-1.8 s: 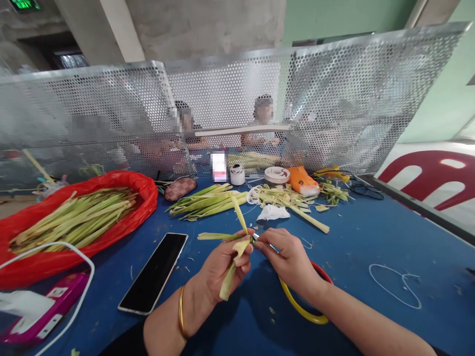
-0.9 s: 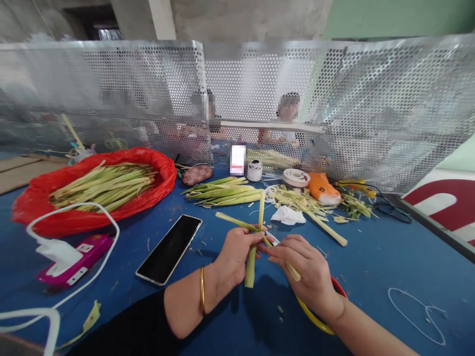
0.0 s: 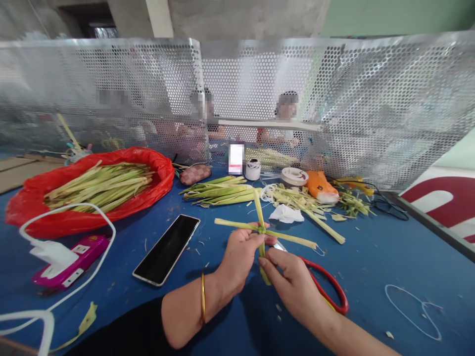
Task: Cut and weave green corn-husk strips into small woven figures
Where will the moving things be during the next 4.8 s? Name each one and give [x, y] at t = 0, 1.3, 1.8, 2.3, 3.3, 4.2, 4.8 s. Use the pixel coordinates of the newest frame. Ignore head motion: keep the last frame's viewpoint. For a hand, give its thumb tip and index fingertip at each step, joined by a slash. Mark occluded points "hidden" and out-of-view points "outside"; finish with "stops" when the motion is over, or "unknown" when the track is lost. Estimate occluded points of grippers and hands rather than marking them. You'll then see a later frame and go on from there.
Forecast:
woven green corn-husk figure: [261, 230] [262, 234] [269, 249] [276, 253] [274, 250] [277, 266] [268, 237]
left hand: [270, 233]/[269, 226] [267, 236]/[267, 235] [280, 248]/[279, 253] [281, 265]/[279, 280] [284, 250]/[285, 260] [281, 262]/[282, 280] [269, 236]/[274, 235]
right hand: [262, 257]/[277, 277] [273, 250]/[275, 268] [283, 228]/[285, 239] [278, 245]/[280, 258] [275, 235]/[276, 247] [278, 236]/[276, 244] [282, 228]/[279, 238]

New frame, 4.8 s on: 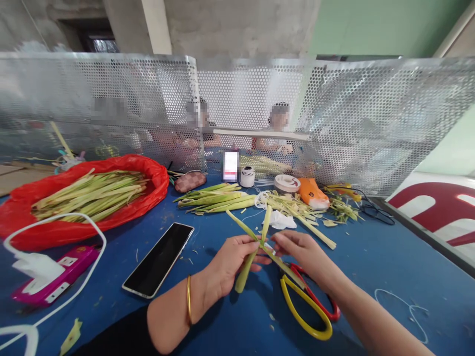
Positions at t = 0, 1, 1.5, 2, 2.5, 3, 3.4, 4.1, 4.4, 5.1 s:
woven green corn-husk figure: [261, 244] [259, 241] [271, 275] [258, 249] [261, 246] [256, 243] [262, 246] [253, 234] [257, 241] [265, 248]
left hand: [262, 243]/[267, 242] [262, 239]/[263, 245] [275, 270]/[265, 289] [262, 249]/[261, 259] [262, 247]/[266, 247] [265, 243]/[263, 243] [267, 249]/[268, 245] [257, 234]/[255, 236] [264, 243]/[262, 243] [275, 255]/[275, 252]
right hand: [274, 235]/[272, 245] [281, 230]/[277, 236] [273, 242]/[273, 238] [268, 260]/[261, 260] [268, 257]/[262, 260] [267, 263]/[254, 256] [269, 253]/[262, 256] [277, 239]/[273, 244] [274, 253]/[261, 257] [271, 244]/[276, 254]

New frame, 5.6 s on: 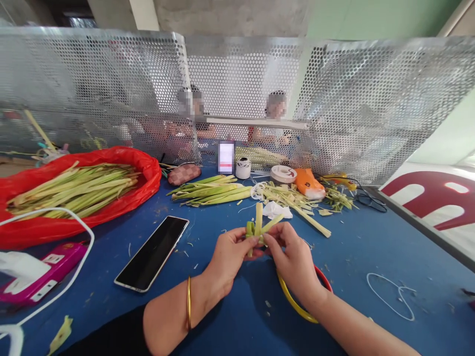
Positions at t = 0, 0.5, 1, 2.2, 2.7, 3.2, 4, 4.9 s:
woven green corn-husk figure: [256, 232] [258, 232] [260, 236] [261, 238] [262, 240] [274, 265] [281, 285] [249, 224]
left hand: [263, 237]/[263, 234] [261, 238]/[263, 239] [263, 244]/[267, 244] [261, 246]/[267, 245] [263, 249]/[270, 257] [269, 275]/[261, 284] [293, 306]/[288, 310] [261, 227]/[261, 235]
right hand: [266, 233]/[269, 238] [272, 229]/[268, 230] [268, 232]/[268, 239] [268, 234]/[266, 237] [264, 236]/[268, 234] [270, 236]/[275, 246] [259, 250]/[268, 260] [276, 222]/[275, 231]

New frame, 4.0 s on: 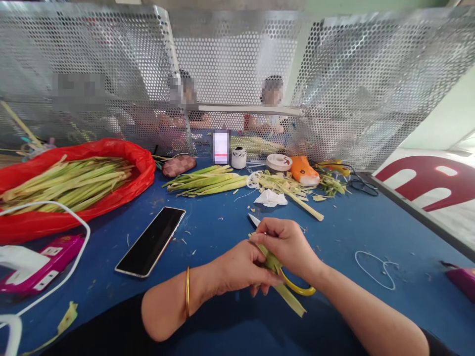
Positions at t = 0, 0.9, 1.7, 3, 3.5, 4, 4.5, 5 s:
woven green corn-husk figure: [273, 265] [243, 211] [245, 212] [247, 219] [241, 216] [251, 236] [257, 244] [262, 255]
left hand: [284, 282]/[280, 286] [254, 213]/[255, 221] [259, 217]/[258, 224] [262, 225]/[256, 225] [254, 220]/[247, 223] [266, 227]/[265, 241] [269, 243]/[266, 251] [275, 253]/[276, 269]
right hand: [253, 235]/[261, 244] [269, 208]/[269, 217] [248, 234]/[245, 239] [254, 231]/[256, 247] [252, 230]/[261, 250] [257, 219]/[260, 231] [261, 216]/[267, 228] [252, 237]/[262, 246]

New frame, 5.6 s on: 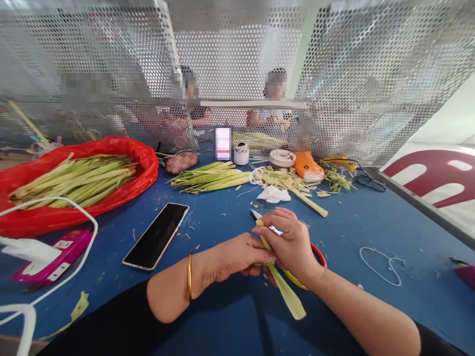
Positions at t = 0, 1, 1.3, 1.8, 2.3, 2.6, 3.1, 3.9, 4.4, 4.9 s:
woven green corn-husk figure: [270, 257] [258, 232] [245, 204] [249, 209] [247, 212] [247, 213] [246, 212] [248, 214] [259, 241] [262, 245]
left hand: [280, 258]/[281, 268] [267, 220]/[269, 236] [254, 206]/[256, 203] [260, 212]/[260, 220] [260, 215]/[257, 213] [261, 214]/[252, 224] [259, 215]/[251, 220] [254, 217]/[256, 213] [270, 231]/[270, 243] [275, 247]/[267, 262]
right hand: [256, 223]/[259, 234] [268, 206]/[266, 214] [254, 221]/[252, 229] [248, 231]/[255, 251] [261, 220]/[263, 225] [259, 226]/[266, 243] [258, 232]/[267, 251] [255, 241]/[255, 257] [260, 220]/[266, 233] [262, 220]/[269, 232]

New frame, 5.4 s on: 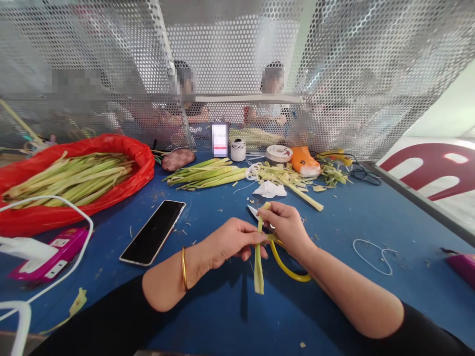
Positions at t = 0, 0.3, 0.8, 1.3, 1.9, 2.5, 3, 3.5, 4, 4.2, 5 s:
woven green corn-husk figure: [260, 238] [251, 220] [257, 236] [258, 234] [262, 246] [246, 215] [245, 215] [253, 223] [259, 232] [253, 223] [250, 214]
left hand: [270, 235]/[268, 248] [252, 208]/[261, 221] [266, 231]/[267, 240] [265, 228]/[266, 239] [272, 242]/[261, 260] [257, 214]/[258, 219] [256, 216]/[254, 219] [262, 218]/[264, 230] [265, 230]/[269, 235] [258, 219]/[263, 223] [259, 214]/[261, 218]
right hand: [260, 208]/[264, 218] [270, 194]/[269, 204] [259, 209]/[263, 218] [263, 204]/[264, 204] [256, 220]/[266, 232] [257, 218]/[267, 232] [254, 222]/[266, 239] [257, 208]/[263, 222] [261, 206]/[262, 219] [265, 209]/[259, 221] [258, 211]/[258, 221]

